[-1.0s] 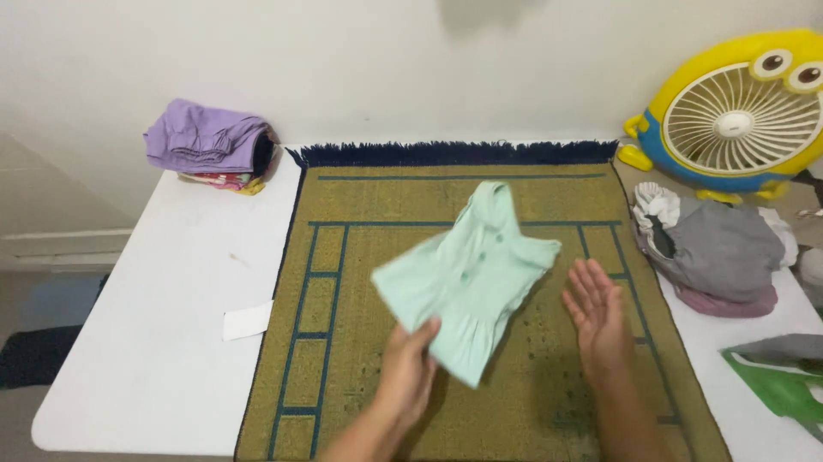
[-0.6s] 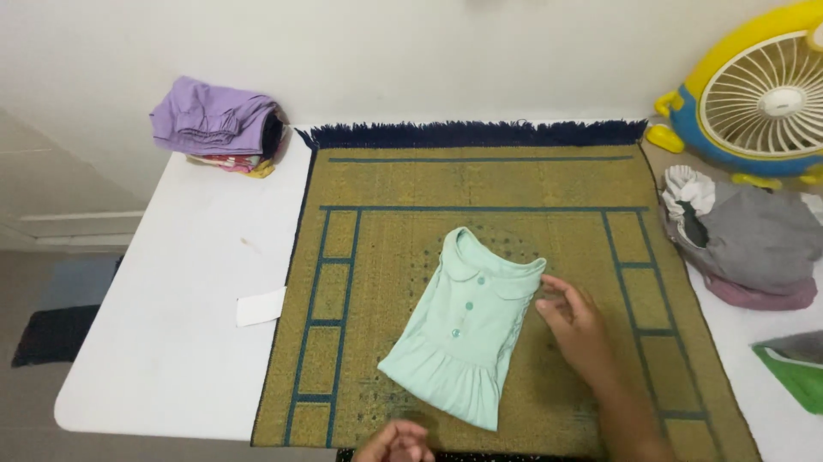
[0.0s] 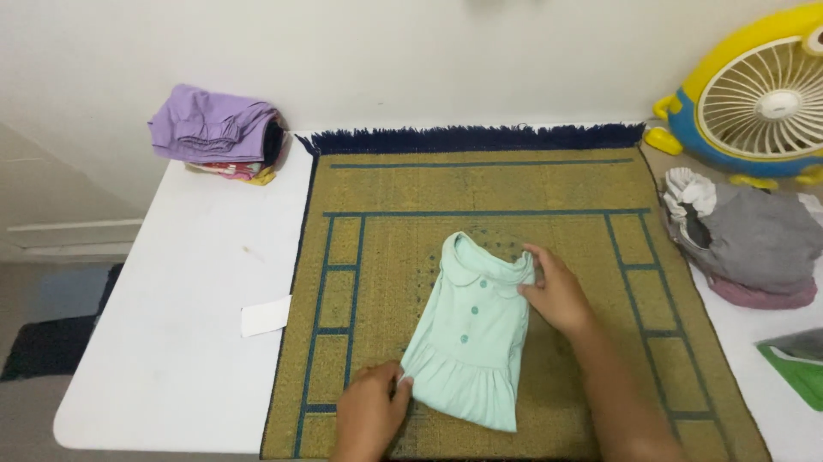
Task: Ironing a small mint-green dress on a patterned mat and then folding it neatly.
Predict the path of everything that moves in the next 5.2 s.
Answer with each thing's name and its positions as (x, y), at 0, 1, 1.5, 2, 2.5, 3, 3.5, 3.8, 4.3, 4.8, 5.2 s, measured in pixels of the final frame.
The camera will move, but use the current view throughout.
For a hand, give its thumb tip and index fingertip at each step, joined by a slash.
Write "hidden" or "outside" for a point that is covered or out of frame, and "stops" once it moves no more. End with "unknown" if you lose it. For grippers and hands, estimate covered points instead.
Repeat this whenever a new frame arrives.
mint-green dress: (469, 334) (484, 352) (485, 346) (482, 349) (482, 347) (482, 351) (482, 354) (485, 348) (483, 347) (487, 349) (486, 353)
left hand: (408, 379)/(399, 375) (437, 422)/(427, 421) (460, 380)/(444, 346) (509, 404)/(488, 331) (511, 401)/(487, 331) (445, 257)/(437, 249) (475, 346)/(468, 300) (477, 412)/(486, 366) (476, 418)/(486, 376) (438, 426)/(432, 393) (444, 418)/(424, 404)
right hand: (521, 289)/(529, 247) (453, 262)/(462, 251) (549, 260)/(551, 254) (516, 319)/(524, 297) (504, 289)/(522, 268) (515, 275)/(532, 254) (482, 350)/(495, 301) (498, 428)/(497, 415) (492, 424)/(497, 412) (533, 434)/(546, 414) (518, 461)/(521, 405)

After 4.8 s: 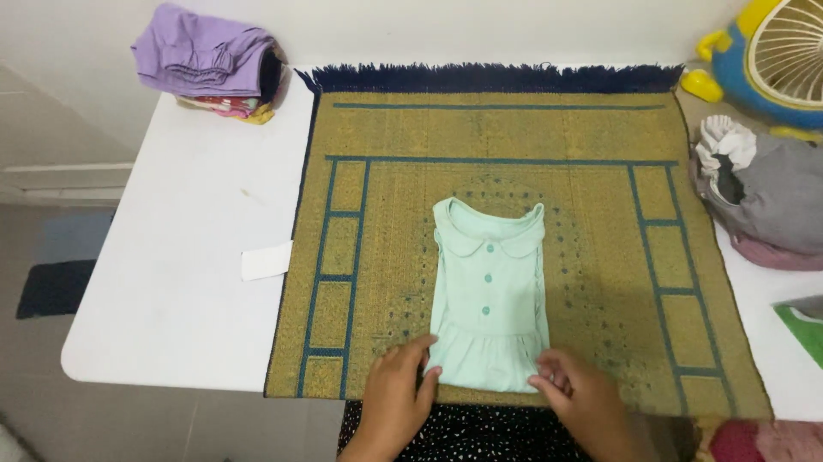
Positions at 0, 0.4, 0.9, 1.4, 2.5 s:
mint-green dress: (489, 299) (488, 303) (483, 290) (404, 333) (208, 281)
left hand: (436, 371)/(431, 340) (442, 363)/(423, 350) (435, 340)/(442, 348) (363, 372)/(398, 349) (246, 309)/(176, 289)
right hand: (529, 381)/(544, 363) (513, 406)/(520, 354) (489, 379)/(468, 337) (385, 392)/(381, 375) (227, 262)/(211, 221)

